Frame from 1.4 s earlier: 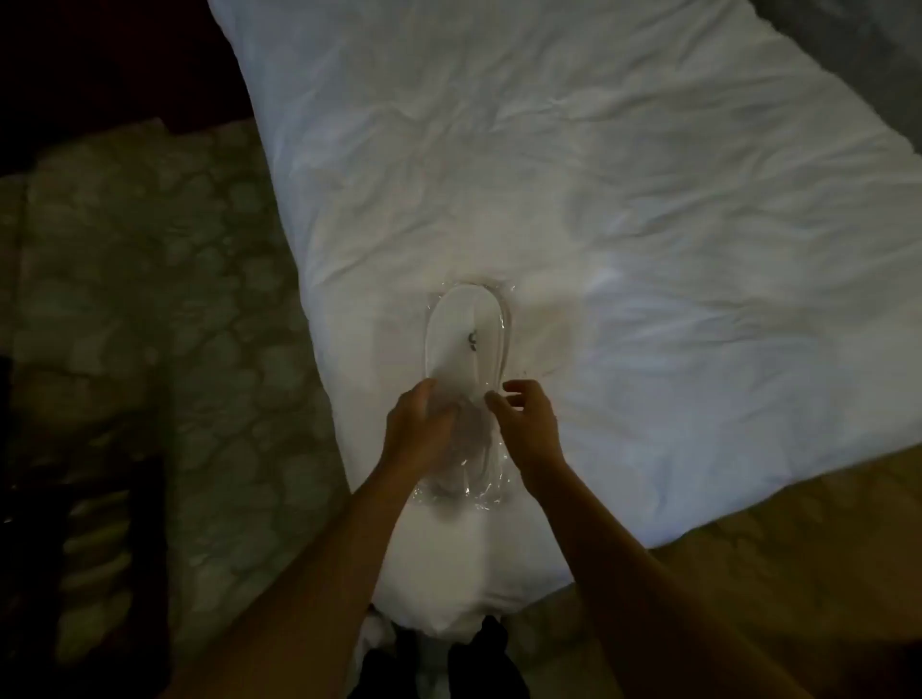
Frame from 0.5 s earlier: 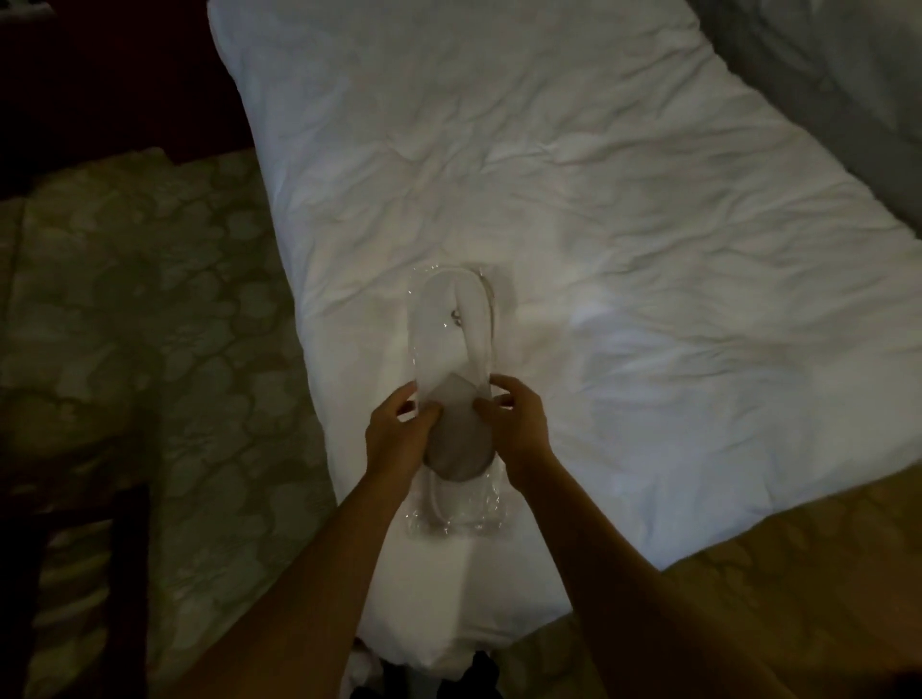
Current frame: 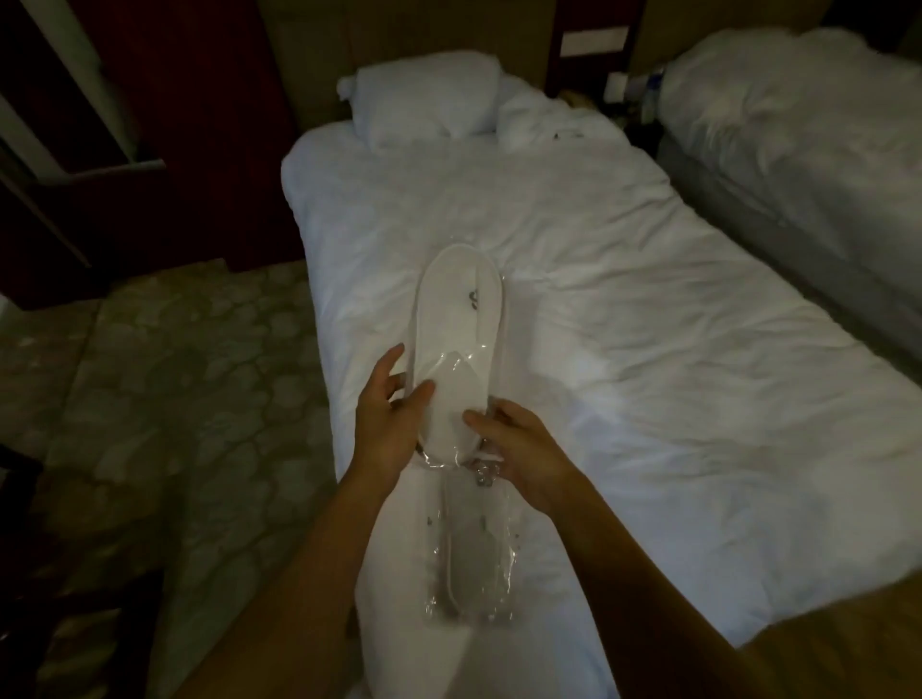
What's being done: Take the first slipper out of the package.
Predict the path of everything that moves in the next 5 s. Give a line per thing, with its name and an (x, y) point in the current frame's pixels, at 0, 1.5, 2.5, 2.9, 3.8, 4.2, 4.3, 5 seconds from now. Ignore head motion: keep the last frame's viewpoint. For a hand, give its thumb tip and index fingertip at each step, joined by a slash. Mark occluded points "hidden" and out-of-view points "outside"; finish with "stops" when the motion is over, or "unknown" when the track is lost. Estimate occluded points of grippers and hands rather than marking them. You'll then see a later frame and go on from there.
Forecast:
stacked white slippers with partly hidden logo: (457, 355) (494, 6) outside outside outside outside outside outside
clear plastic slipper bag: (457, 353) outside outside outside outside outside outside (567, 1)
left hand: (428, 377)/(398, 343) (397, 196)/(429, 190) (390, 190)/(409, 134) (354, 169)/(344, 210) (392, 191)/(409, 235) (393, 179)/(422, 231) (387, 186)/(412, 234) (373, 220)/(398, 261)
right hand: (462, 416)/(462, 400) (497, 202)/(500, 169) (495, 150)/(514, 122) (460, 148)/(488, 115) (458, 159)/(492, 140) (436, 151)/(476, 122) (435, 156)/(473, 126) (467, 149)/(494, 138)

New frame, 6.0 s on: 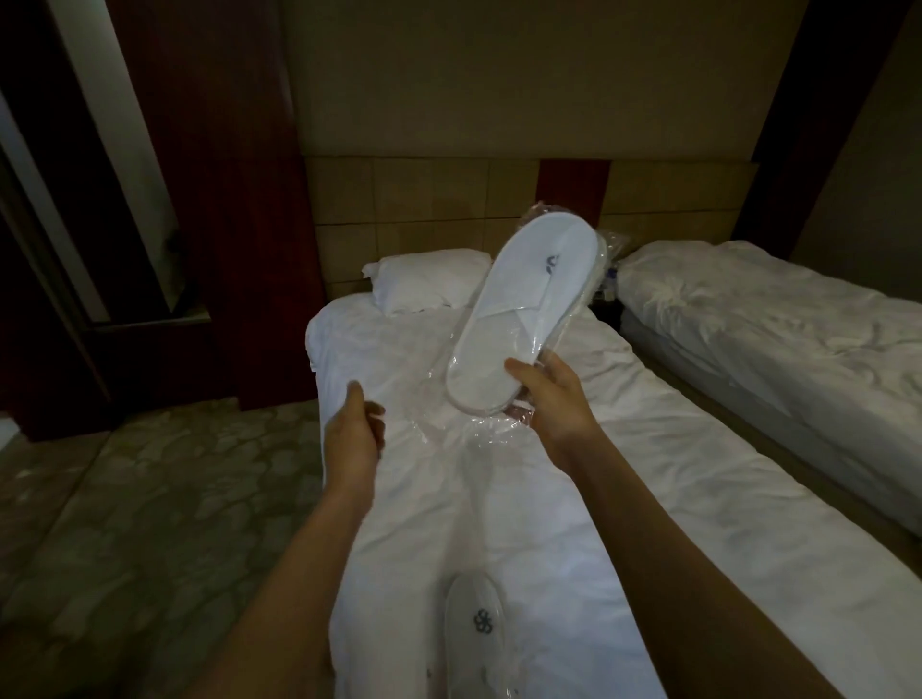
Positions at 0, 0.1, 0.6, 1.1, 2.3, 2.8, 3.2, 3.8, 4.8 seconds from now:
stacked white slippers with partly hidden logo: (521, 313) (504, 317) (459, 338) (412, 302) (430, 340) (452, 413) (452, 426) (504, 476) (505, 412)
clear plastic slipper bag: (516, 324) (500, 332) (460, 349) (416, 320) (427, 334) (428, 367) (429, 376) (367, 359) (462, 455)
left hand: (357, 383)/(387, 415) (373, 342)/(387, 371) (451, 354)/(442, 345) (416, 317)/(400, 309) (425, 334)/(415, 323) (424, 349)/(409, 349) (426, 358)/(414, 359) (376, 364)/(368, 366) (448, 454)/(452, 427)
right hand: (505, 362)/(507, 354) (502, 366)/(500, 356) (470, 384)/(461, 367) (460, 449)/(457, 434) (439, 428)/(448, 412) (481, 495)/(475, 456) (473, 467)/(472, 455) (556, 504)/(548, 485) (531, 461)/(528, 451)

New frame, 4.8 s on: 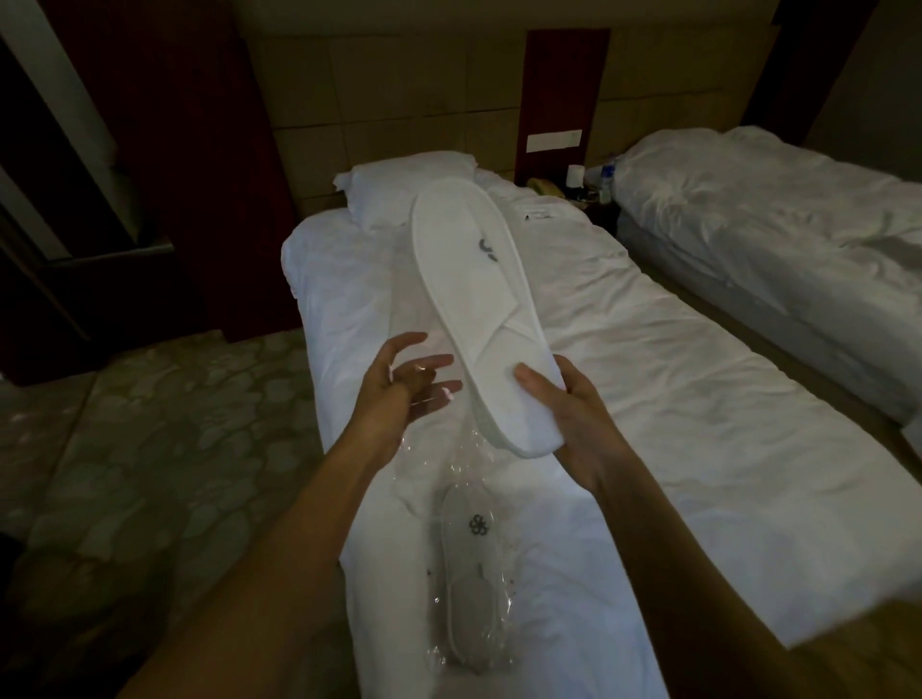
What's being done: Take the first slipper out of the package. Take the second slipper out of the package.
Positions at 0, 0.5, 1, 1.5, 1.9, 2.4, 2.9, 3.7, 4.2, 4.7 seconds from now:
stacked white slippers with partly hidden logo: (486, 317) (487, 346) (495, 393) (519, 468) (538, 510) (547, 521) (533, 537) (537, 565) stops
clear plastic slipper bag: (436, 368) (450, 432) (468, 489) (516, 607) stops
white slipper with flower logo: (473, 572) (473, 572) (473, 572) (473, 572) (474, 551) (464, 544) (433, 523) (474, 498) (467, 440) (436, 355)
clear plastic slipper bag: (471, 574) (471, 574) (471, 574) (471, 574) (475, 551) (467, 543) (437, 521) (476, 495) (472, 441) (439, 359)
left hand: (427, 369)/(429, 339) (445, 413)/(436, 374) (447, 444)/(439, 420) (452, 532)/(474, 539) (475, 582)/(438, 581) (462, 574)/(434, 569) (430, 545)/(406, 543) (464, 525)/(459, 517) (458, 463)/(448, 450) (432, 386)/(417, 368)
right hand: (517, 370)/(514, 360) (505, 390)/(504, 384) (509, 432)/(517, 427) (534, 503)/(540, 501) (552, 546)/(559, 544) (556, 556)/(565, 555) (541, 570)/(550, 573) (533, 535)/(519, 542) (489, 507)/(485, 496) (478, 462)/(489, 448)

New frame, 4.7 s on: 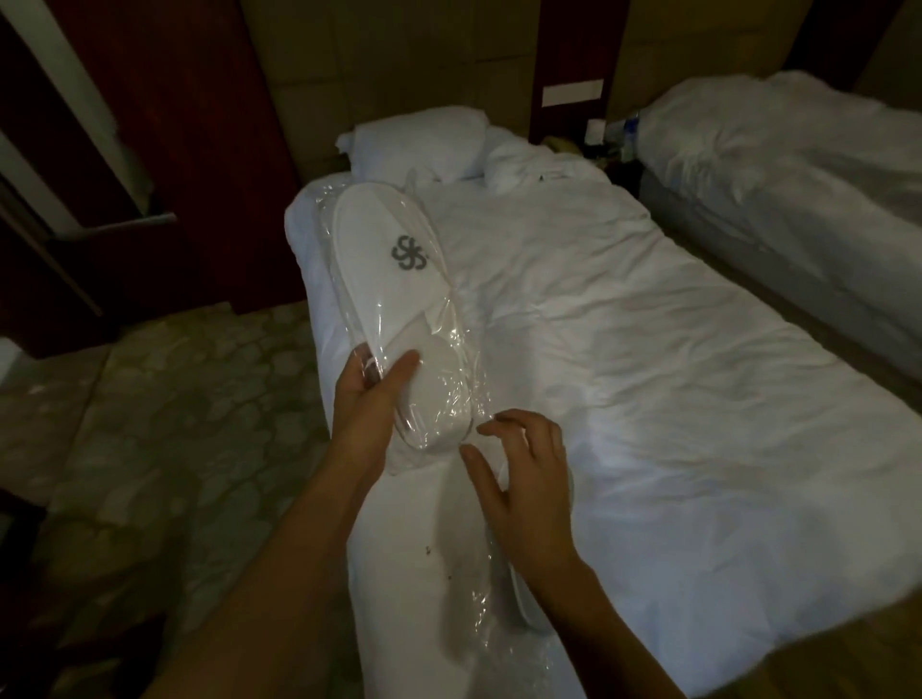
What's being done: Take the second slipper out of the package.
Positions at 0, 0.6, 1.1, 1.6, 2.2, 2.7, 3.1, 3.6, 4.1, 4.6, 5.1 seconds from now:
white slipper with flower logo: (405, 316) (404, 285) (407, 272) (400, 257) (436, 288) (473, 352) (479, 396) (505, 448) (547, 479) (613, 520) (617, 488)
clear plastic slipper bag: (403, 320) (402, 295) (409, 292) (403, 268) (436, 287) (465, 319) (453, 310) (469, 340) (480, 334) (418, 343) (438, 435)
left hand: (416, 355)/(401, 335) (416, 316)/(401, 304) (413, 284)/(392, 285) (414, 292)/(408, 278) (430, 310)/(436, 303) (455, 325)/(448, 309) (453, 316)/(444, 307) (462, 331)/(455, 331) (476, 329)/(472, 332) (425, 341)/(417, 334) (428, 423)/(432, 409)
right hand: (467, 442)/(481, 426) (443, 458)/(442, 450) (456, 467)/(459, 465) (488, 389)/(483, 363) (467, 408)/(483, 378) (479, 451)/(497, 423) (496, 479)/(496, 450) (527, 480)/(526, 478) (569, 488)/(572, 490) (654, 526)/(640, 511) (650, 509)/(630, 497)

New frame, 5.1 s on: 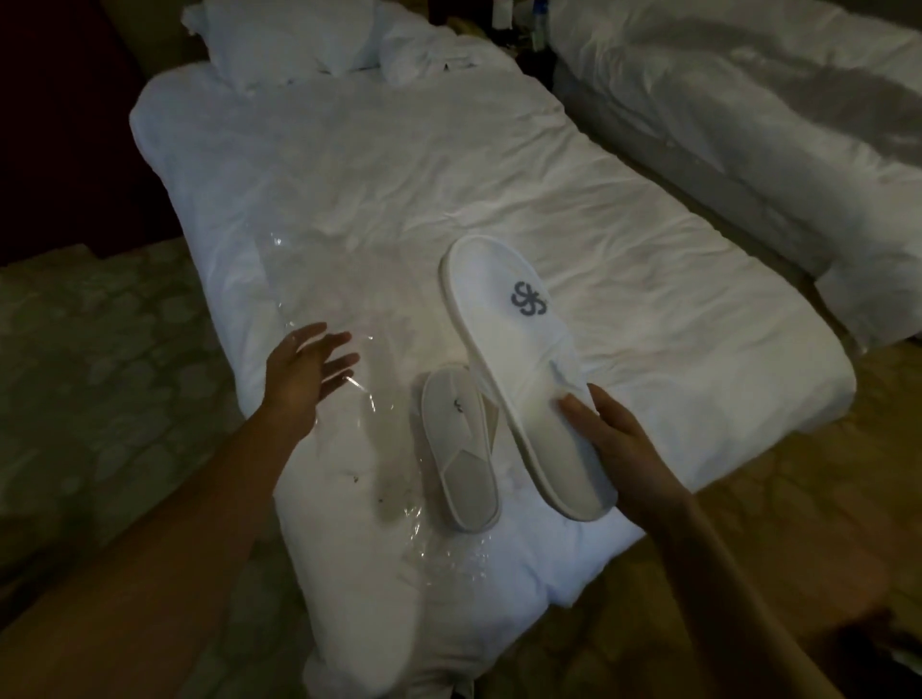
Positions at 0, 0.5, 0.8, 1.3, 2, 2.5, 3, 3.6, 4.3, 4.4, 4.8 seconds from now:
stacked white slippers with partly hidden logo: (460, 448) (460, 448) (460, 448) (445, 435) (388, 409) (388, 441) (377, 453) (328, 443) (390, 482) (393, 490) (393, 490)
white slipper with flower logo: (529, 378) (477, 439) (461, 446) (453, 437) (439, 413) (415, 448) (415, 457) (383, 445) (427, 459) (423, 453) (365, 447)
clear plastic slipper bag: (334, 353) (354, 459) (354, 471) (351, 475) (389, 496) (375, 489) (372, 506) (329, 491) (394, 525) (387, 579) (387, 579)
left hand: (326, 344)/(330, 329) (350, 453)/(354, 439) (340, 467)/(345, 450) (337, 472)/(340, 471) (380, 472)/(395, 472) (379, 493)/(383, 477) (375, 489)/(392, 479) (348, 453)/(366, 455) (396, 492)/(398, 498) (392, 495)/(375, 512) (317, 444)/(349, 447)
right hand: (564, 397)/(545, 388) (489, 449)/(494, 452) (469, 459)/(486, 482) (458, 447)/(465, 445) (451, 433)/(442, 420) (425, 458)/(430, 454) (427, 464)/(425, 461) (398, 459)/(395, 451) (436, 468)/(446, 471) (434, 463)/(442, 465) (376, 453)/(379, 439)

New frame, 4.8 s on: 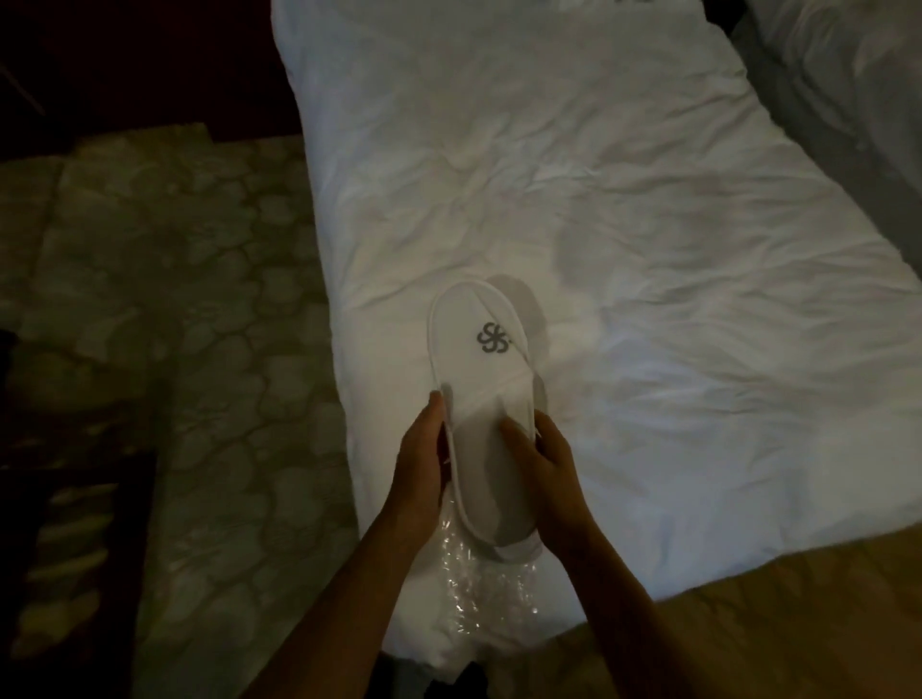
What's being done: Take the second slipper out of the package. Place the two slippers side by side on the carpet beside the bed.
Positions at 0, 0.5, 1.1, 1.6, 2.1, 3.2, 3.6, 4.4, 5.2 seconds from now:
white slipper with flower logo: (486, 412) (366, 396) (249, 431) (214, 445) (193, 472) (279, 482) (287, 605) (161, 581) (284, 570)
white slipper with flower logo: hidden (309, 407) (157, 440) (76, 468) (67, 504) (242, 404) (299, 490) (234, 543) (329, 554)
left hand: (440, 396)/(462, 405) (323, 401)/(345, 384) (143, 445)/(160, 407) (48, 479)/(49, 438) (44, 511)/(36, 472) (227, 397)/(249, 374) (289, 469)/(319, 465) (246, 529)/(266, 540) (338, 548)/(348, 560)
right hand: (501, 424)/(501, 408) (351, 418)/(400, 386) (229, 448)/(290, 404) (198, 460)/(237, 419) (184, 489)/(218, 441) (288, 506)/(282, 487) (283, 633)/(296, 622) (142, 587)/(155, 595) (273, 567)/(280, 573)

